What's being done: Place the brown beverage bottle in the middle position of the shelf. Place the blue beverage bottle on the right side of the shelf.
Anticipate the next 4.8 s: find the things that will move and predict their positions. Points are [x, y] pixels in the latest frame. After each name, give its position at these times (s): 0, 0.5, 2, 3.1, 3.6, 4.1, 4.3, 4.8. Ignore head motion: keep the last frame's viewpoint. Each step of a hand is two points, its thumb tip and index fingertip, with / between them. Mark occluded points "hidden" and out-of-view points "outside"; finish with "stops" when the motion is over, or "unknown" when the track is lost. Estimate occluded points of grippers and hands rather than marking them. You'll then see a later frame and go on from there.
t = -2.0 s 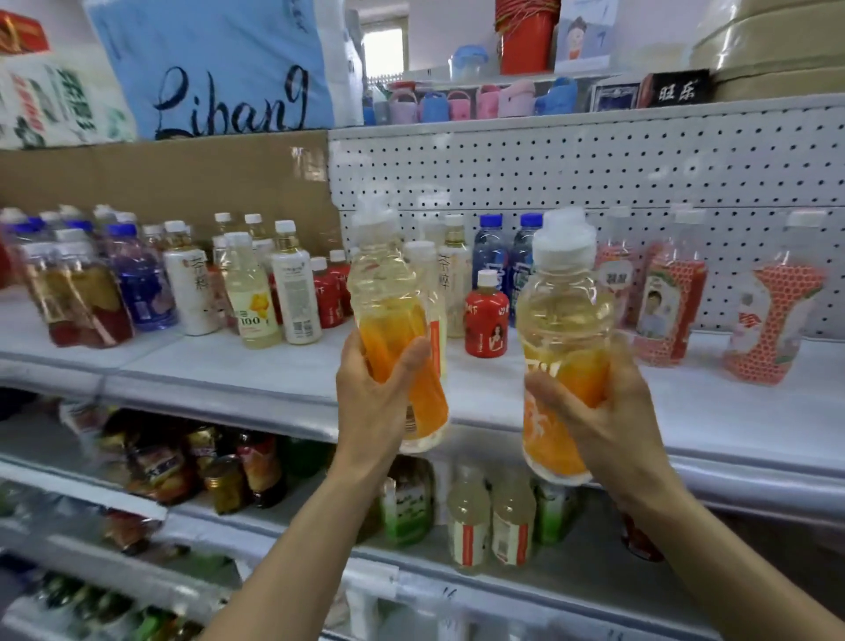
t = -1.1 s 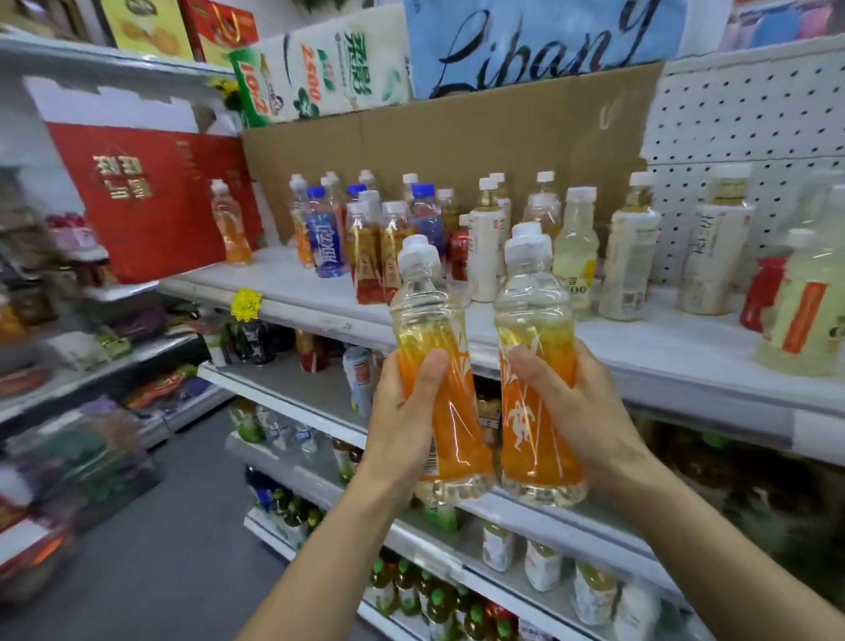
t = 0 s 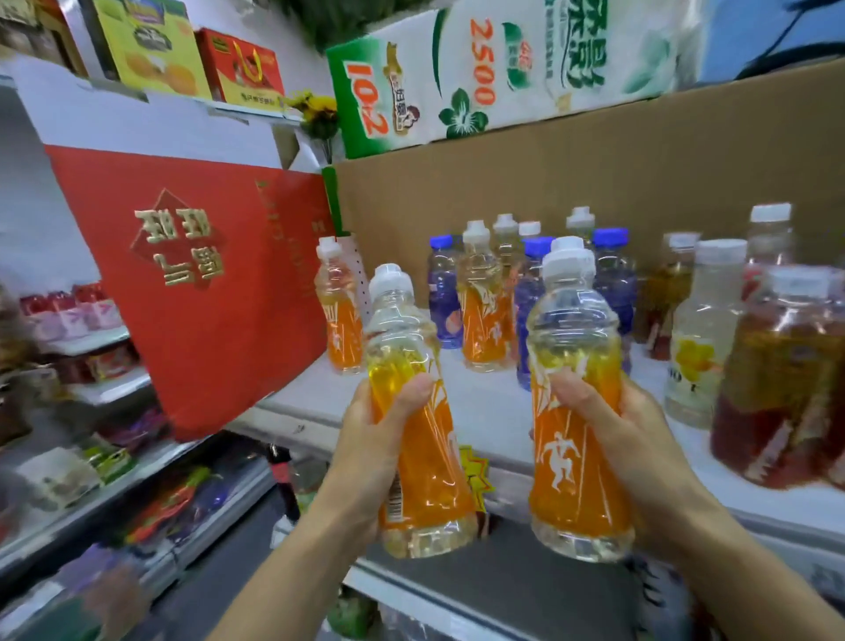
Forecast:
orange sports drink bottle: [413, 416] [370, 304] [371, 264] stops
orange sports drink bottle: [577, 403] [442, 296] [456, 305] [422, 305] [423, 301] [403, 251] stops
orange sports drink bottle: [482, 297] [482, 297] [482, 297] [466, 287] [443, 276] [418, 260] stops
blue drink bottle: [445, 293] [445, 293] [448, 293] [385, 330] [387, 331] [421, 334] [435, 337] [451, 339]
blue drink bottle: [532, 304] [532, 304] [532, 304] [532, 304] [532, 304] [543, 316] [541, 321] [552, 341]
left hand: [430, 384]/[419, 373] [404, 306]/[373, 279] [454, 247]/[449, 244] [406, 329]/[380, 301] [407, 335]/[383, 306] [443, 353]/[424, 317] [457, 355]/[440, 320] [466, 359]/[456, 317]
right hand: [553, 376]/[549, 368] [470, 320]/[506, 296] [460, 337]/[507, 301] [421, 334]/[498, 295] [428, 346]/[457, 310] [504, 330]/[565, 295] [503, 340]/[552, 307] [503, 368]/[548, 328]

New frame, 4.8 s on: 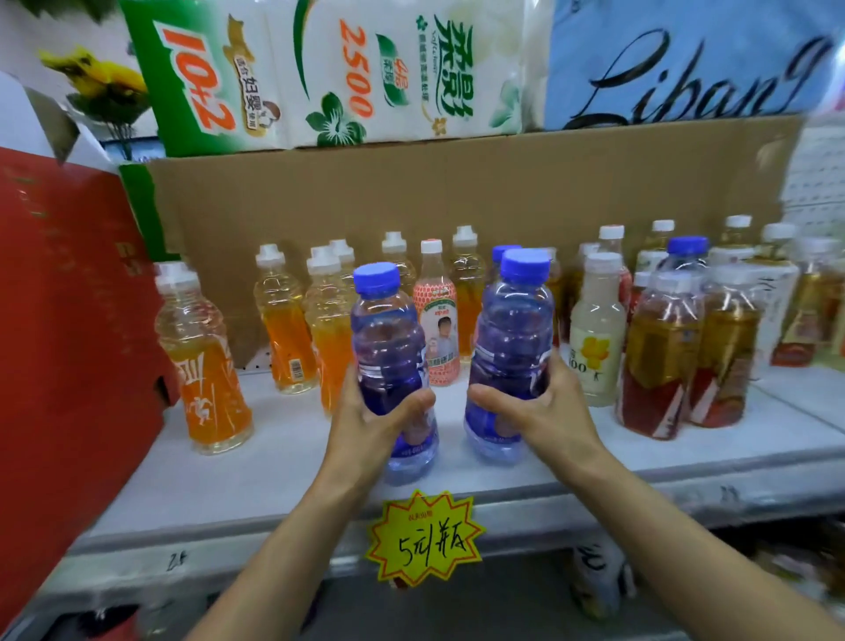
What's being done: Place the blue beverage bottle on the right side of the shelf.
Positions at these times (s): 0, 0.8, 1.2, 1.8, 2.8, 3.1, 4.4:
blue drink bottle: [392, 374] outside outside outside outside outside outside
blue drink bottle: [511, 357] outside outside outside outside outside outside
left hand: [436, 395]/[392, 347] outside outside outside outside outside outside
right hand: [471, 395]/[500, 344] outside outside outside outside outside outside

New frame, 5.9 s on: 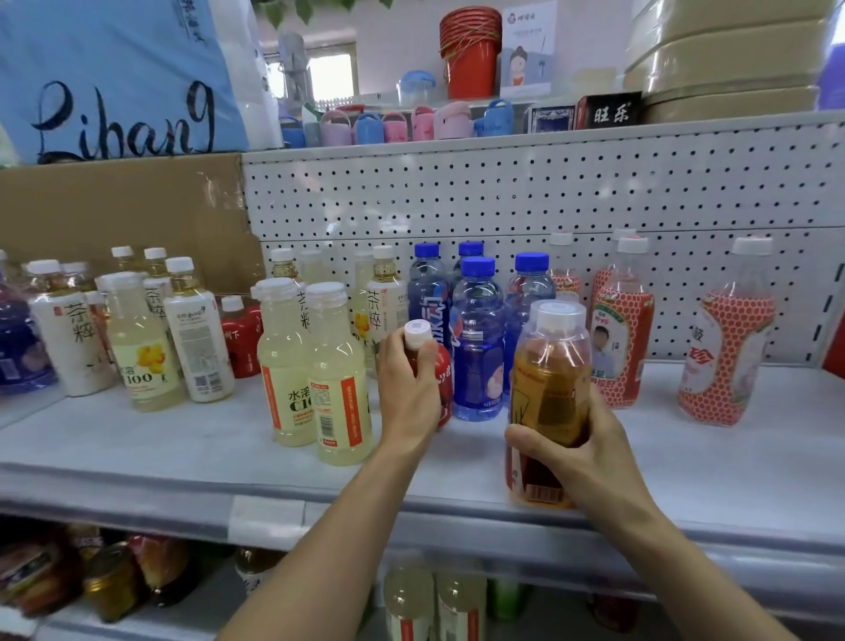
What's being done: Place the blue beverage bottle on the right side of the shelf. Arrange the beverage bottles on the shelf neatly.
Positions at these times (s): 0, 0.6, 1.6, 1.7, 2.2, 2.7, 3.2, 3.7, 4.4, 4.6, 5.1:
blue drink bottle: [16, 337] [16, 337] [16, 337] [16, 337] [16, 337] [16, 337] [16, 337] [16, 337] outside outside outside
brown tea bottle: [549, 403] [454, 408] [157, 399] [137, 392] outside outside outside stops
small red bottle: [428, 374] [324, 443] [165, 391] stops
left hand: [431, 337]/[416, 325] [313, 381]/[323, 360] [149, 347]/[160, 337] [139, 348]/[154, 334] outside outside outside outside outside outside outside
right hand: [512, 433]/[541, 386] [408, 448]/[443, 385] [67, 426]/[165, 379] [45, 418]/[144, 374] outside outside outside outside/[4, 254] outside outside outside

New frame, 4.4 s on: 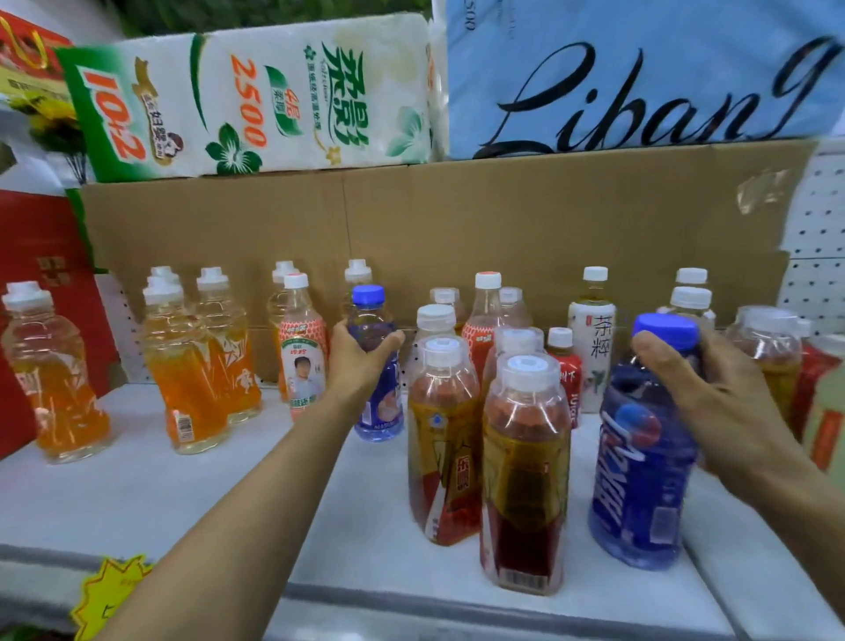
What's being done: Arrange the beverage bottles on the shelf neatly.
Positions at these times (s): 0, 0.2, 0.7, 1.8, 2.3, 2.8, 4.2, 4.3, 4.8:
blue drink bottle: [374, 363] [372, 366] [339, 414] hidden hidden outside outside outside outside
blue drink bottle: [647, 443] [657, 450] [657, 455] hidden hidden outside outside outside outside
left hand: [401, 335]/[366, 321] [399, 350]/[364, 334] [363, 386]/[334, 350] unknown
right hand: [641, 339]/[628, 335] [633, 395]/[648, 350] [618, 409]/[654, 370] unknown

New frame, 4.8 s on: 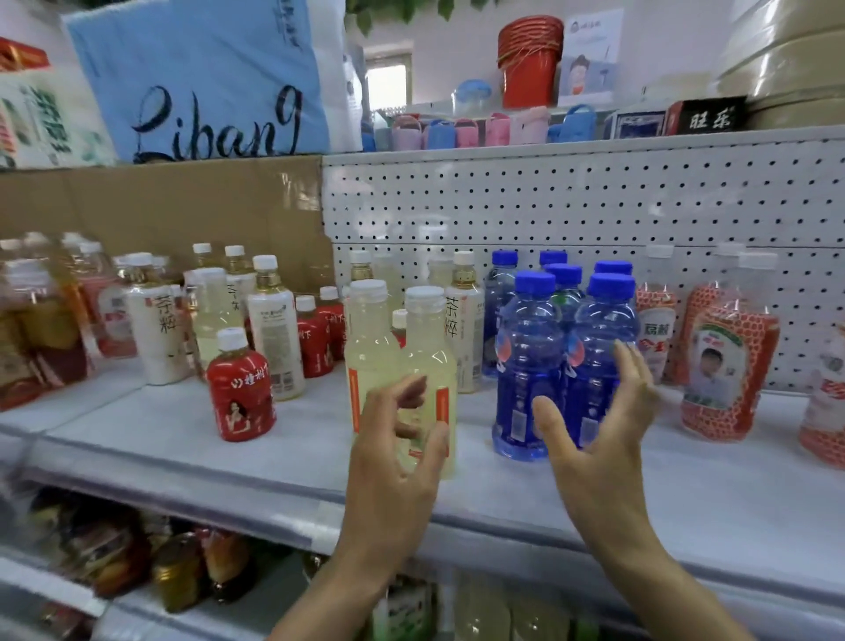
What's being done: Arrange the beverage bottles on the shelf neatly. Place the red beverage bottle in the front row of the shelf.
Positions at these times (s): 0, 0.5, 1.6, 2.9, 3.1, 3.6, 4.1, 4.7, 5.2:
small red bottle: [240, 387] [240, 387] [240, 387] [161, 384] [162, 379] [164, 390] stops
small red bottle: [400, 328] hidden [398, 360] [230, 393] stops
pale yellow C100 bottle: [372, 357] [371, 367] [321, 345] [360, 361] stops
pale yellow C100 bottle: [428, 377] [421, 381] [446, 379] stops
white-label tea bottle: [360, 268] [360, 268] [360, 268] [360, 268] [360, 268] [360, 268] [360, 268] [365, 320] [363, 320]
left hand: [449, 423]/[431, 377] [400, 389]/[367, 335] [333, 380]/[298, 316] [182, 375]/[161, 334] [182, 371]/[160, 330] [190, 347]/[179, 301] [178, 304]/[174, 265] [367, 271]/[364, 268] [372, 266]/[365, 268]
right hand: [537, 399]/[610, 342] [389, 402]/[433, 358] [374, 313]/[410, 290] [196, 343]/[210, 342] [191, 340]/[204, 339] [290, 311]/[338, 284] [324, 326]/[349, 307] [337, 280]/[380, 250] [449, 273]/[461, 259]

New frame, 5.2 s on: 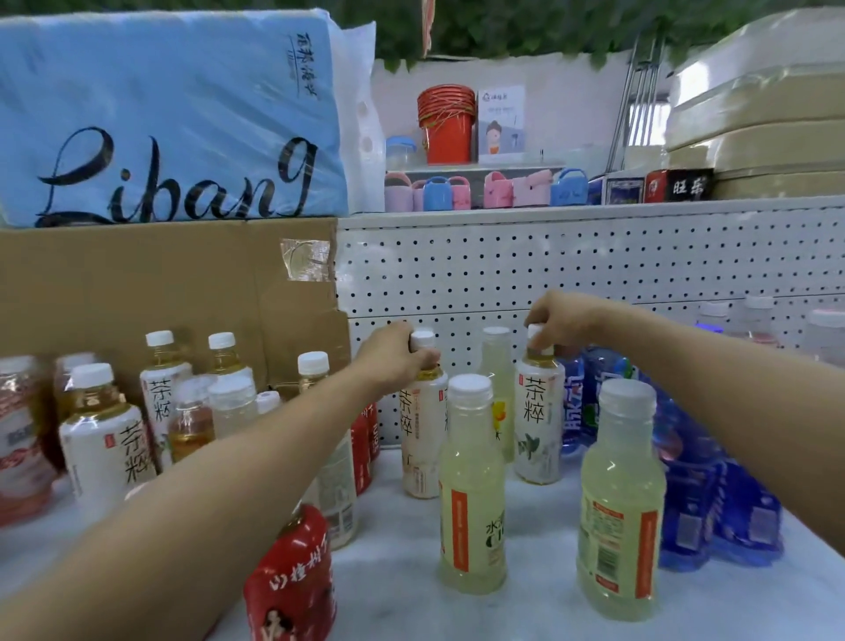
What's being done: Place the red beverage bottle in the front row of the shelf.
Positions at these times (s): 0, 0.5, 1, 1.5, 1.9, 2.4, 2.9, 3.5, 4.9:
pale yellow C100 bottle: [471, 485] [471, 485] [471, 485] [471, 485] [471, 485] [471, 485] [471, 485] [472, 473] [434, 443]
pale yellow C100 bottle: [621, 500] [621, 500] [621, 500] [621, 500] [621, 500] [621, 500] [621, 500] [617, 495] [508, 431]
white-label tea bottle: [424, 415] [416, 369] [354, 308] outside outside outside stops
white-label tea bottle: [539, 404] [531, 375] [585, 292] [197, 465] outside [35, 518] [23, 506] stops
left hand: [439, 349]/[424, 351] [420, 283]/[406, 285] [332, 156]/[327, 169] outside outside outside [12, 520]/[13, 419] [518, 534]/[449, 444] [189, 465]/[157, 404]
right hand: [530, 350]/[529, 331] [530, 304]/[529, 282] [577, 121]/[564, 95] [136, 244]/[129, 216] outside outside [109, 499]/[105, 453] [584, 543]/[631, 459] [278, 378]/[299, 364]

